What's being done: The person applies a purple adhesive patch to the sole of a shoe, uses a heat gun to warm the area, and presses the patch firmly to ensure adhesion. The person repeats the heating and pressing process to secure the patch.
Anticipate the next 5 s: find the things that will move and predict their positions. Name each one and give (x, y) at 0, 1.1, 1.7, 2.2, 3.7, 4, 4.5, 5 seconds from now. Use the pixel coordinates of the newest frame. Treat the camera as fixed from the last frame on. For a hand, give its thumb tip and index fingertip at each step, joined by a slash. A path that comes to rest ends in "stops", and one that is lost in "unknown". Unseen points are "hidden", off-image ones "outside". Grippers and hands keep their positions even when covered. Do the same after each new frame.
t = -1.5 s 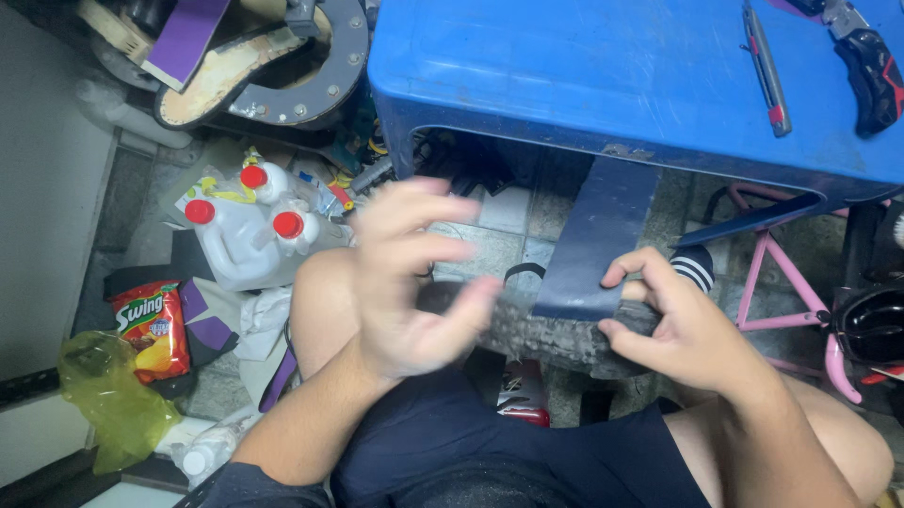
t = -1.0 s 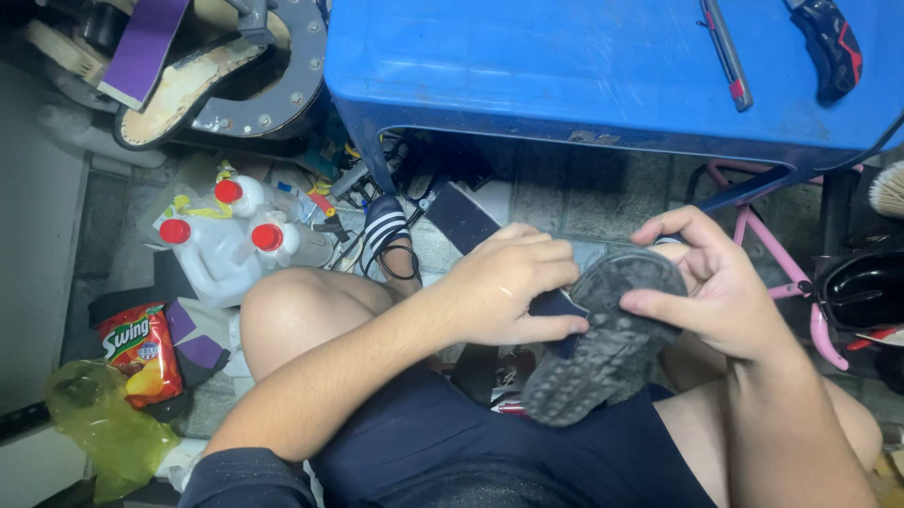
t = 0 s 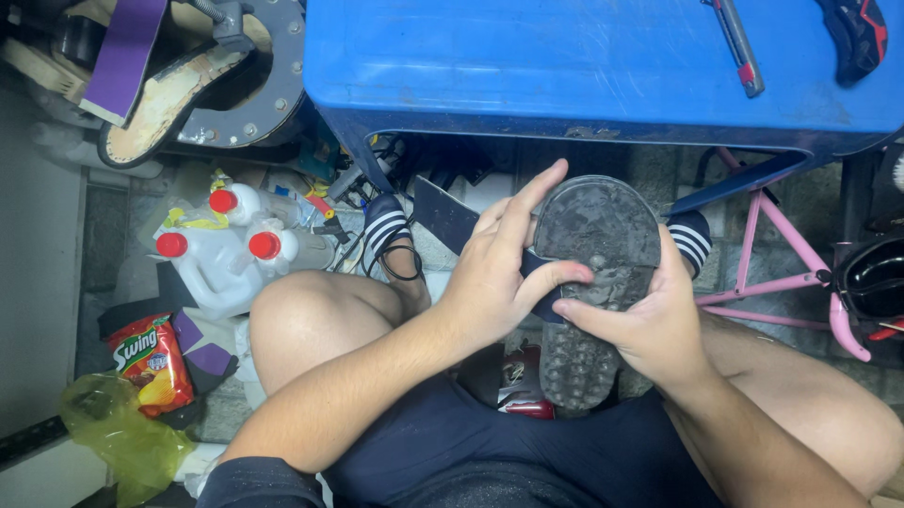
dark slide sandal with navy and purple strap: (590, 286) (596, 279) (624, 250) (576, 274) (533, 268) (560, 255) (570, 269) (561, 292)
left hand: (589, 283)/(559, 165) (581, 283)/(566, 156) (565, 290)/(521, 274) (561, 285)/(566, 264) (543, 266)/(532, 258) (537, 265)/(543, 257) (546, 279)/(556, 267) (544, 263)/(557, 261)
right hand: (565, 307)/(599, 216) (571, 292)/(606, 207) (603, 267)/(637, 203) (617, 259)/(693, 188) (579, 251)/(629, 170) (567, 269)/(612, 180) (540, 330)/(587, 204) (547, 343)/(552, 237)

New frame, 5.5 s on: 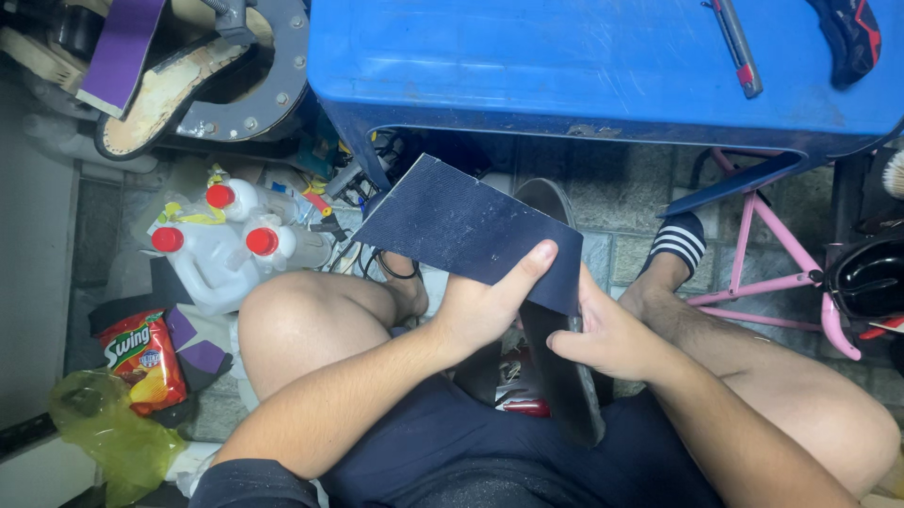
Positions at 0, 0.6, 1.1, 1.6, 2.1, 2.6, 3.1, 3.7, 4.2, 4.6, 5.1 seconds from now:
dark slide sandal with navy and purple strap: (557, 296) (563, 283) (557, 278) (547, 270) (550, 258) (560, 248) (559, 233) (544, 243) (550, 227) (546, 245) (533, 216)
left hand: (545, 251)/(551, 261) (535, 248)/(542, 239) (534, 265)/(530, 206) (541, 271)/(515, 198) (566, 274)/(528, 187) (543, 261)/(534, 206) (501, 238)/(530, 247) (511, 261)/(530, 254) (512, 266)/(514, 234) (518, 270)/(520, 253) (530, 261)/(533, 230)
right hand: (553, 342)/(546, 241) (558, 332)/(563, 235) (558, 314)/(590, 246) (598, 290)/(583, 261) (595, 265)/(573, 240) (605, 243)/(584, 228) (581, 297)/(590, 258) (593, 342)/(581, 312) (595, 327)/(574, 317) (604, 353)/(587, 323) (613, 313)/(631, 263)

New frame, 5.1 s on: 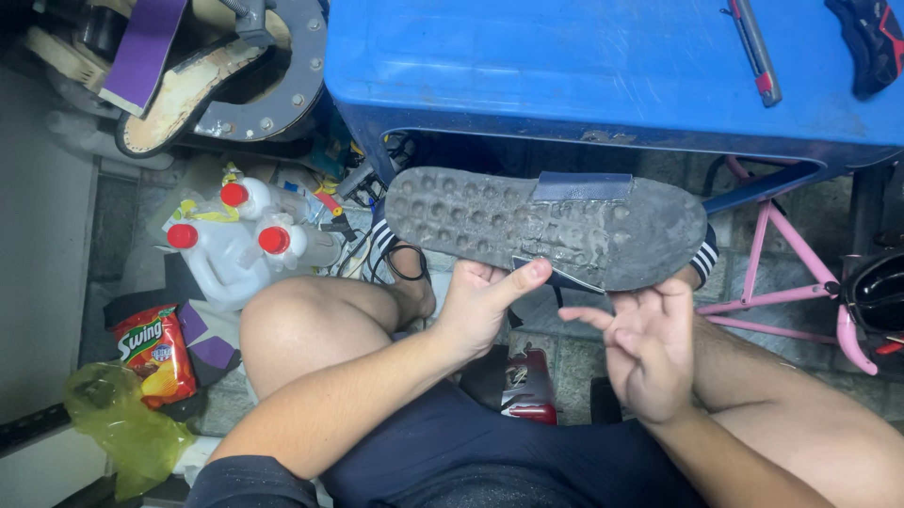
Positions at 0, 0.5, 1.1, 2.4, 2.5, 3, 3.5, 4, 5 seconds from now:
dark slide sandal with navy and purple strap: (548, 226) (560, 248) (556, 281) (555, 280) (555, 280) (546, 279) (563, 260) (524, 296) (521, 285)
left hand: (544, 270)/(547, 240) (564, 301)/(573, 288) (559, 483)/(551, 407) (573, 329)/(545, 198) (572, 328)/(545, 199) (573, 312)/(542, 209) (558, 294)/(543, 218) (515, 279)/(509, 267) (523, 289)/(537, 312)
right hand: (626, 326)/(645, 276) (606, 297)/(604, 278) (611, 308)/(596, 280) (615, 297)/(595, 260) (614, 292)/(596, 264) (595, 287)/(589, 278) (588, 289)/(593, 261) (568, 325)/(567, 307) (577, 295)/(558, 283)

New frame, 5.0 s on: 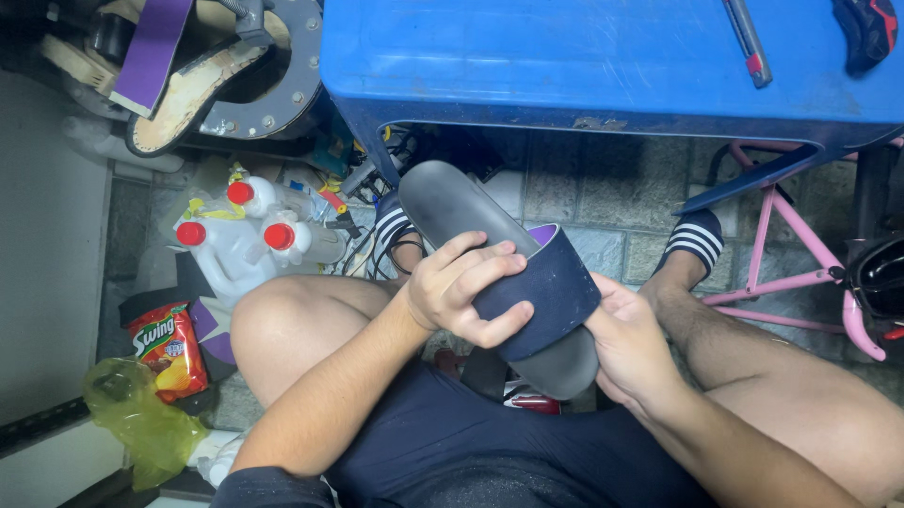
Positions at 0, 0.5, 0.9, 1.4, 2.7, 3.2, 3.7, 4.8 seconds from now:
dark slide sandal with navy and purple strap: (514, 279) (542, 288) (537, 289) (534, 286) (462, 265) (531, 255) (549, 267) (574, 266)
left hand: (516, 284)/(529, 305) (519, 276)/(535, 243) (519, 272)/(536, 257) (520, 268)/(541, 255) (478, 248)/(483, 243) (505, 234)/(528, 200) (525, 252)/(533, 212) (557, 266)/(531, 208)
right hand: (571, 288)/(552, 277) (569, 288)/(564, 270) (563, 286)/(561, 267) (564, 277)/(562, 259) (551, 315)/(532, 253) (597, 231)/(594, 207) (621, 211)/(611, 188) (572, 261)/(533, 256)

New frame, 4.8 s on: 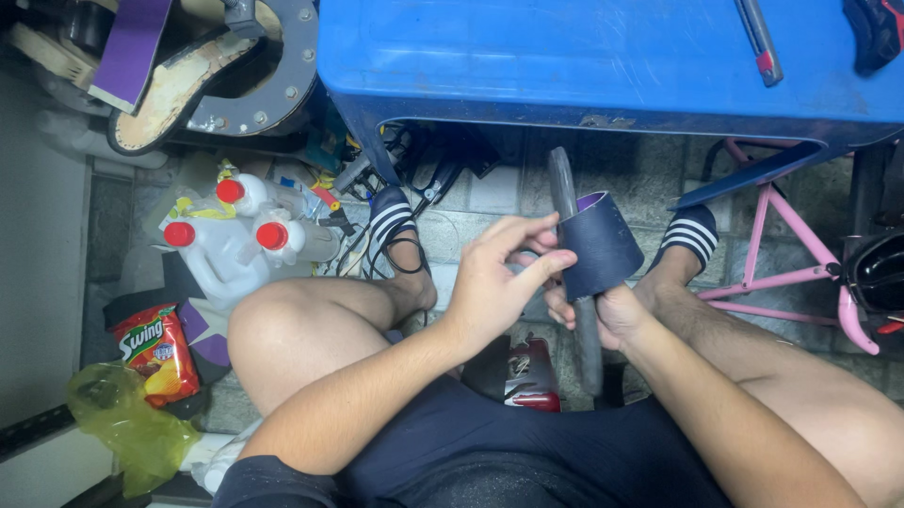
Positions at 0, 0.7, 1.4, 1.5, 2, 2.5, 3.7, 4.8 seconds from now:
dark slide sandal with navy and purple strap: (585, 262) (540, 280) (541, 281) (540, 280) (537, 301) (535, 304) (486, 278) (481, 250)
left hand: (568, 263)/(541, 204) (571, 258)/(488, 159) (558, 248)/(488, 155) (555, 245)/(491, 152) (555, 250)/(520, 155) (561, 259)/(532, 166) (473, 201)/(503, 158) (469, 204)/(482, 196)
right hand: (582, 258)/(541, 252) (604, 295)/(610, 240) (607, 275)/(612, 246) (617, 281)/(610, 251) (596, 286)/(602, 264) (585, 283)/(591, 269) (616, 234)/(621, 207) (730, 204)/(706, 205)

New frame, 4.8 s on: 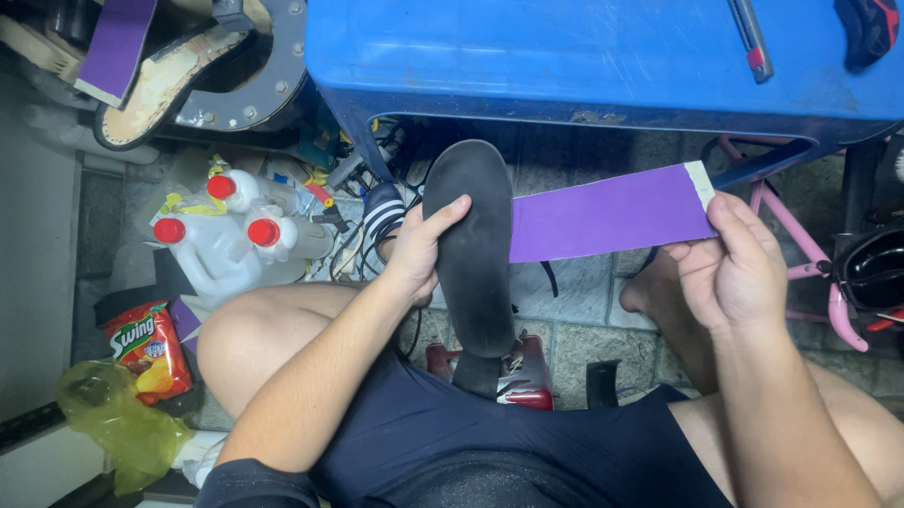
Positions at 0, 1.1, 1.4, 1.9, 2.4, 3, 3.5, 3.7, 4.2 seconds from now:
dark slide sandal with navy and purple strap: (475, 248) (499, 286) (501, 284) (515, 287) (521, 283) (528, 280) (517, 282) (511, 279) (533, 244)
left hand: (462, 202)/(475, 195) (503, 214)/(506, 218) (511, 222)/(506, 211) (539, 251)/(508, 201) (551, 260)/(497, 198) (550, 256)/(501, 194) (545, 259)/(501, 199) (537, 249)/(490, 196) (532, 268)/(522, 202)
right hand: (723, 200)/(700, 201) (540, 290)/(536, 265) (545, 289)/(543, 270) (556, 290)/(552, 289) (586, 288)/(586, 280) (602, 277)/(605, 267) (590, 278)/(589, 262) (577, 282)/(574, 260) (562, 266)/(566, 249)

